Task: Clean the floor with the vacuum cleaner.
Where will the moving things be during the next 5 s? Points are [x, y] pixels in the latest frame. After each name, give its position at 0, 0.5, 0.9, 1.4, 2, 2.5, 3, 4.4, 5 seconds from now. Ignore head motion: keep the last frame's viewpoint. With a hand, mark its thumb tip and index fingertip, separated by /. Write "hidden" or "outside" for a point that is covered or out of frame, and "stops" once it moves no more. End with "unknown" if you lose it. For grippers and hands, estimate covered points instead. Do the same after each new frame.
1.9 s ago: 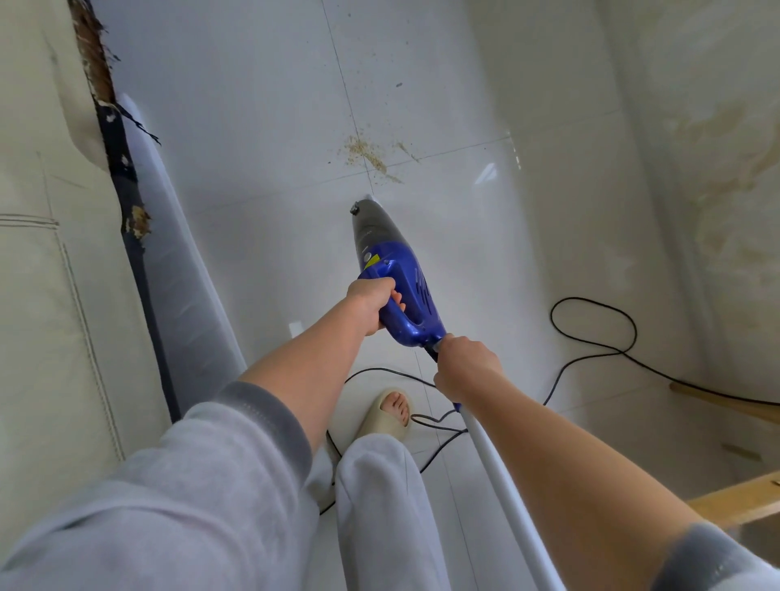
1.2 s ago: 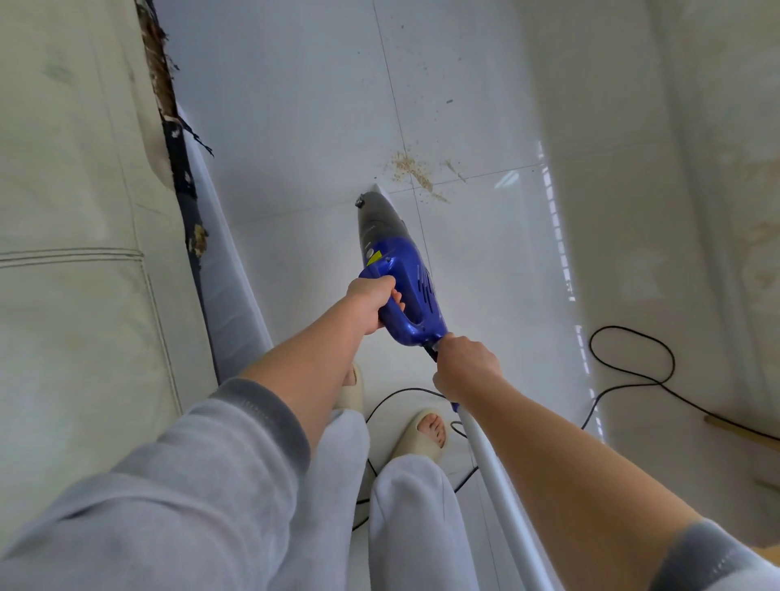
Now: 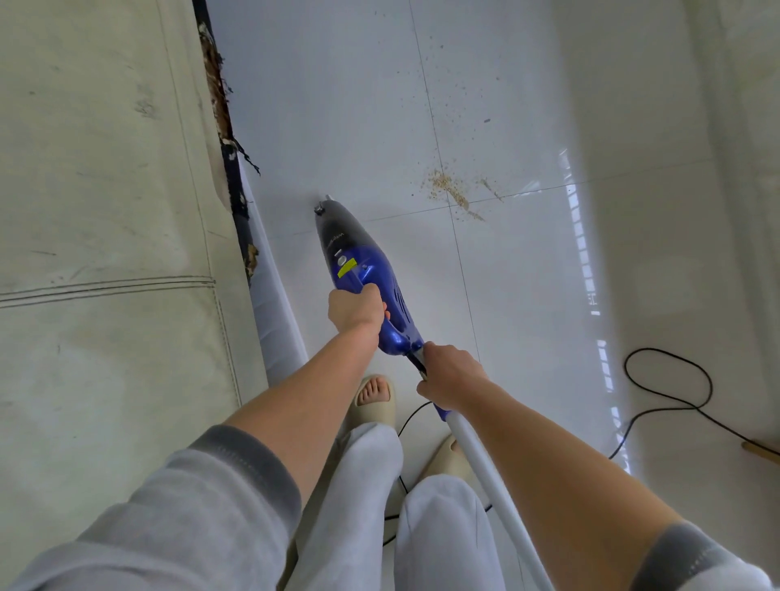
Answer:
blue corded stick vacuum cleaner: [369, 273] [341, 278] [394, 274] [464, 281] [503, 300] [513, 309] [555, 324] [539, 332] [638, 364]
left hand: [370, 295]/[362, 294] [337, 300]/[341, 301] [394, 296]/[393, 298] [458, 309]/[453, 303] [490, 329]/[490, 324] [500, 337]/[500, 331] [539, 352]/[539, 346] [521, 358]/[525, 352] [619, 388]/[625, 386]
right hand: [431, 378]/[426, 361] [412, 363]/[406, 350] [459, 365]/[451, 351] [514, 388]/[507, 371] [544, 411]/[533, 386] [553, 425]/[539, 398] [579, 443]/[572, 425] [577, 443]/[563, 417] [646, 487]/[645, 467]

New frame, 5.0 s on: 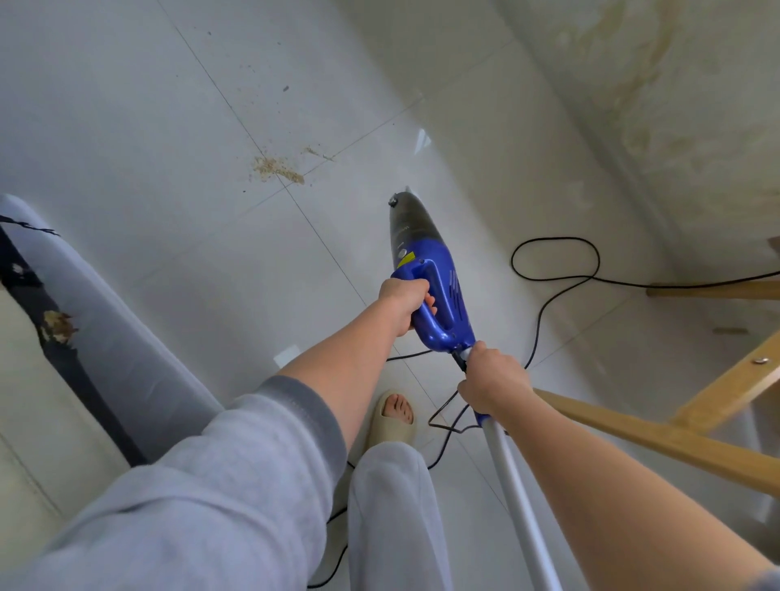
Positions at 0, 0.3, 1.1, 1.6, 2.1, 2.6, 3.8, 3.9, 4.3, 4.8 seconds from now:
blue corded stick vacuum cleaner: [430, 266] [401, 262] [275, 262] [276, 251] [231, 259] [163, 275] [111, 261] [112, 260] [100, 247] [131, 226]
left hand: [424, 296]/[428, 292] [392, 292]/[397, 288] [277, 296]/[278, 292] [276, 281]/[280, 276] [236, 292]/[239, 287] [176, 307]/[174, 305] [132, 295]/[136, 291] [132, 292]/[137, 289] [114, 276]/[128, 274] [144, 259]/[155, 259]
right hand: [473, 379]/[474, 360] [442, 375]/[442, 358] [345, 353]/[341, 334] [333, 349]/[334, 331] [299, 352]/[298, 331] [243, 352]/[242, 337] [194, 326]/[199, 312] [195, 325]/[200, 311] [183, 313]/[185, 303] [215, 292]/[214, 280]

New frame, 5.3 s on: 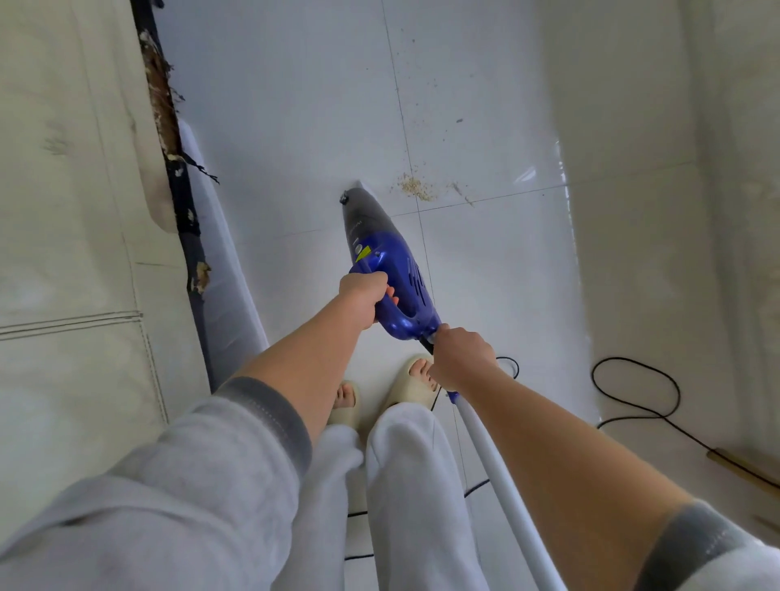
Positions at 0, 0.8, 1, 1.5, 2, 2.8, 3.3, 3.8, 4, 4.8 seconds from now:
blue corded stick vacuum cleaner: [389, 260] [444, 279] [451, 283] [467, 291] [511, 300] [544, 287] [607, 278] [612, 283] [623, 281] [475, 307]
left hand: [385, 285]/[382, 281] [435, 309]/[432, 301] [443, 313]/[438, 305] [456, 320]/[453, 311] [493, 324]/[493, 317] [527, 309]/[521, 303] [585, 297]/[586, 295] [588, 303]/[584, 302] [601, 299]/[599, 299] [460, 331]/[467, 330]
right hand: [444, 360]/[442, 340] [484, 389]/[480, 371] [489, 396]/[485, 377] [501, 406]/[499, 386] [519, 417]/[518, 399] [540, 402]/[542, 388] [597, 390]/[596, 375] [597, 396]/[596, 380] [608, 393]/[605, 380] [493, 428]/[493, 408]

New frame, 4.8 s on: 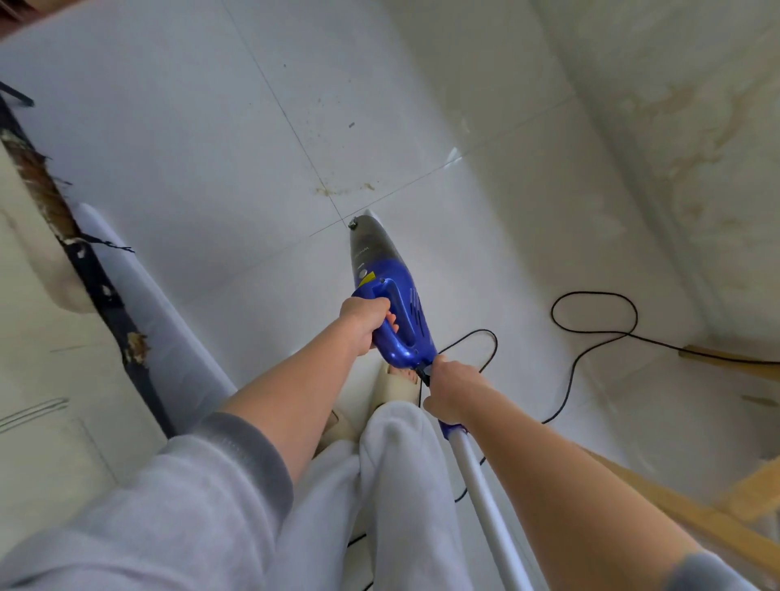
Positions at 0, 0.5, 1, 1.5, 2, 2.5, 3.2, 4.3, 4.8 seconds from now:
blue corded stick vacuum cleaner: [390, 286] [389, 301] [317, 330] [355, 334] [283, 314] [239, 260] [320, 216] [390, 226] [426, 233]
left hand: [385, 313]/[389, 310] [384, 327]/[388, 321] [321, 357]/[323, 353] [357, 361]/[358, 358] [286, 339]/[287, 337] [245, 287]/[246, 284] [329, 245]/[329, 242] [387, 255]/[392, 252] [416, 258]/[419, 257]
right hand: [440, 392]/[438, 374] [430, 408]/[430, 394] [389, 420]/[387, 388] [418, 438]/[416, 418] [355, 400]/[351, 383] [317, 324]/[314, 312] [396, 290]/[395, 279] [436, 328]/[439, 313] [450, 340]/[454, 327]

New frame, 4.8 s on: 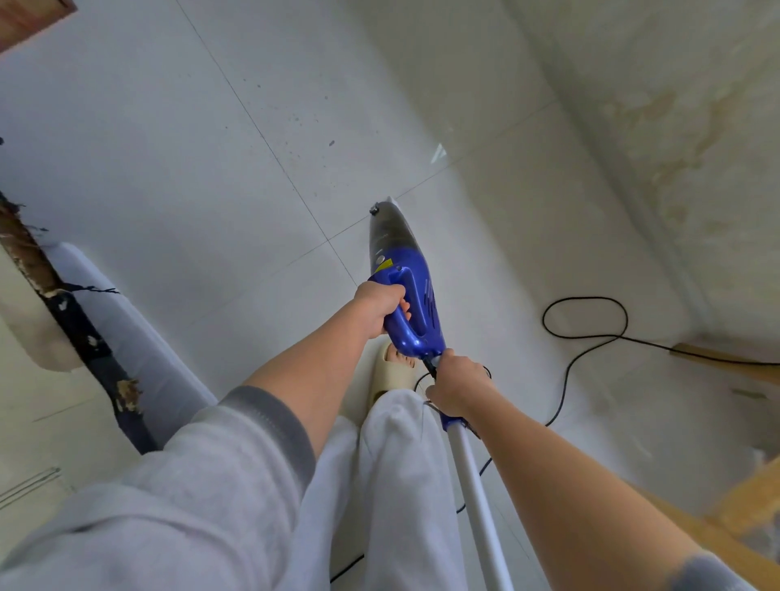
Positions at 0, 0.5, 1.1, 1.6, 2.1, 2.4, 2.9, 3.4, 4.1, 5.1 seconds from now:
blue corded stick vacuum cleaner: [408, 274] [375, 275] [478, 271] [427, 275] [327, 292] [270, 298] [246, 324] [319, 303] [300, 335] [332, 334]
left hand: [400, 300]/[402, 299] [367, 301]/[371, 298] [466, 295]/[472, 294] [417, 301]/[422, 299] [329, 319]/[330, 316] [274, 323]/[275, 321] [257, 349]/[258, 347] [324, 328]/[327, 325] [309, 361]/[312, 358] [338, 359]/[339, 355]
right hand: [438, 384]/[442, 367] [416, 382]/[414, 364] [501, 381]/[503, 366] [456, 385]/[457, 371] [387, 387]/[386, 367] [340, 384]/[339, 371] [327, 401]/[325, 383] [389, 398]/[387, 380] [386, 411]/[381, 391] [414, 424]/[405, 405]

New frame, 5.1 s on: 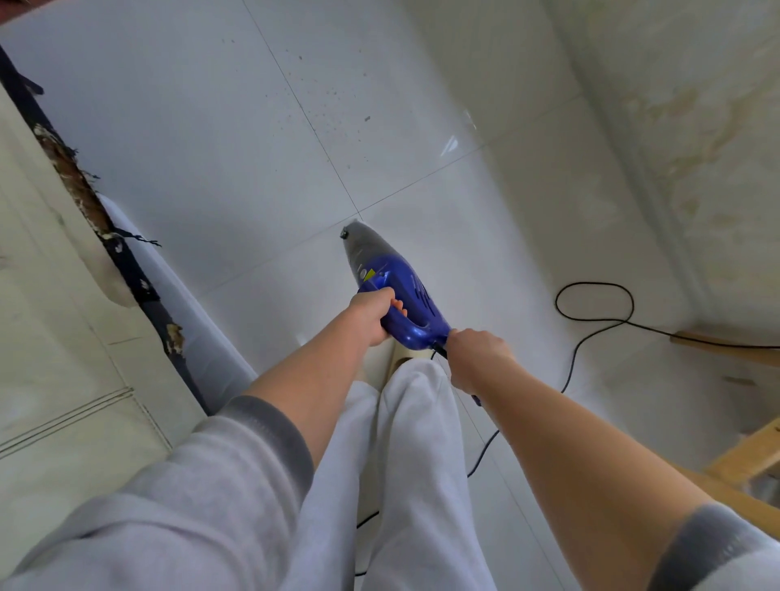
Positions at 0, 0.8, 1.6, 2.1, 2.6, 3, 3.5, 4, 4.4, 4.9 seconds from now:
blue corded stick vacuum cleaner: [394, 279] [298, 218] [372, 189] [415, 192] [449, 201] [497, 197] [488, 217] [528, 187] [553, 154] [524, 110]
left hand: [396, 303]/[398, 299] [299, 247]/[301, 244] [380, 217]/[378, 215] [417, 221]/[417, 217] [451, 227]/[449, 224] [495, 223]/[499, 221] [485, 245]/[486, 243] [519, 212]/[525, 207] [540, 181]/[548, 176] [505, 135]/[514, 129]
right hand: [470, 359]/[457, 346] [361, 295]/[356, 283] [448, 256]/[439, 246] [482, 269]/[472, 257] [503, 289]/[495, 277] [537, 291]/[533, 278] [543, 310]/[531, 296] [564, 285]/[555, 273] [578, 250]/[570, 240] [538, 209]/[531, 201]

